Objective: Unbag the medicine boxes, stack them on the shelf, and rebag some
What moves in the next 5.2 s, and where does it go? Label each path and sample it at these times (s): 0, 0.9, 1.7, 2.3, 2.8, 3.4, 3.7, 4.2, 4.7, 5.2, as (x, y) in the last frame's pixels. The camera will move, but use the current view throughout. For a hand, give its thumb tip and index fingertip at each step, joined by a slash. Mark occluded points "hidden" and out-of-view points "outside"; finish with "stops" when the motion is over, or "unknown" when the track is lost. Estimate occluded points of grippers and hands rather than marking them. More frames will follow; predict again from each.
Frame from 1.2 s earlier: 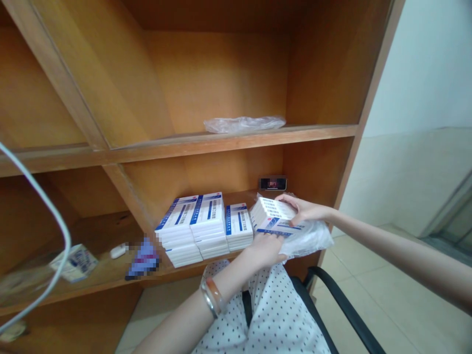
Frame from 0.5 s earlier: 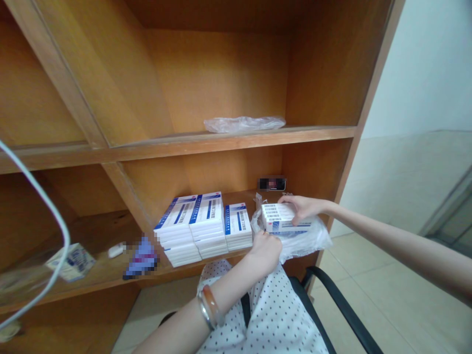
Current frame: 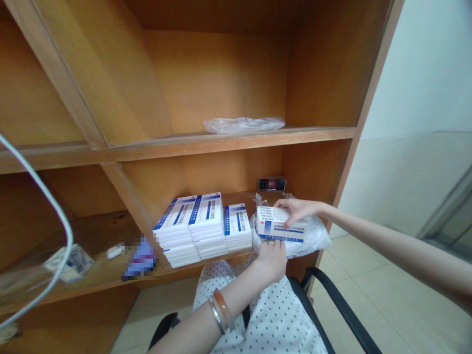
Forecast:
translucent plastic bag with handles: (283, 235) (284, 231) (286, 224) (282, 215) (281, 217) (281, 223) (280, 226) (278, 226) stops
left hand: (289, 260)/(285, 244) (260, 217)/(251, 218) (258, 198)/(258, 204) (254, 181)/(255, 185) (252, 184)/(251, 190) (270, 191)/(269, 198) (272, 201)/(265, 200) (272, 207)/(270, 203) (269, 210)/(268, 199) (271, 207)/(273, 211)
right hand: (286, 228)/(273, 211) (290, 209)/(285, 207) (317, 198)/(326, 203) (306, 169)/(313, 164) (305, 189)/(303, 187) (278, 185)/(278, 190) (270, 206)/(267, 210) (271, 199)/(269, 203) (274, 216)/(269, 217) (278, 217)/(271, 214)

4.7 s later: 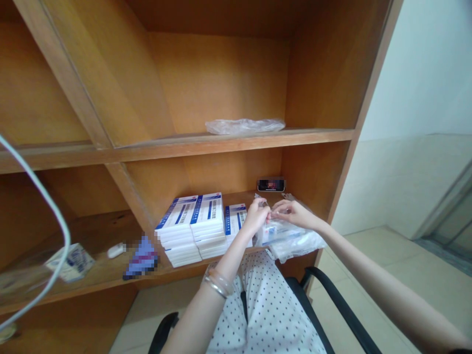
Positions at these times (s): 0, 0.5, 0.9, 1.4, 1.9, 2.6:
left hand: (269, 210)/(269, 200) (271, 207)/(273, 211) (263, 198)/(266, 205) (271, 199)/(270, 198) (264, 212)/(257, 214) (253, 214)/(256, 208)
right hand: (275, 216)/(270, 217) (278, 217)/(271, 214) (289, 221)/(285, 220) (289, 214)/(288, 218) (295, 220)/(298, 229) (291, 229)/(274, 211)

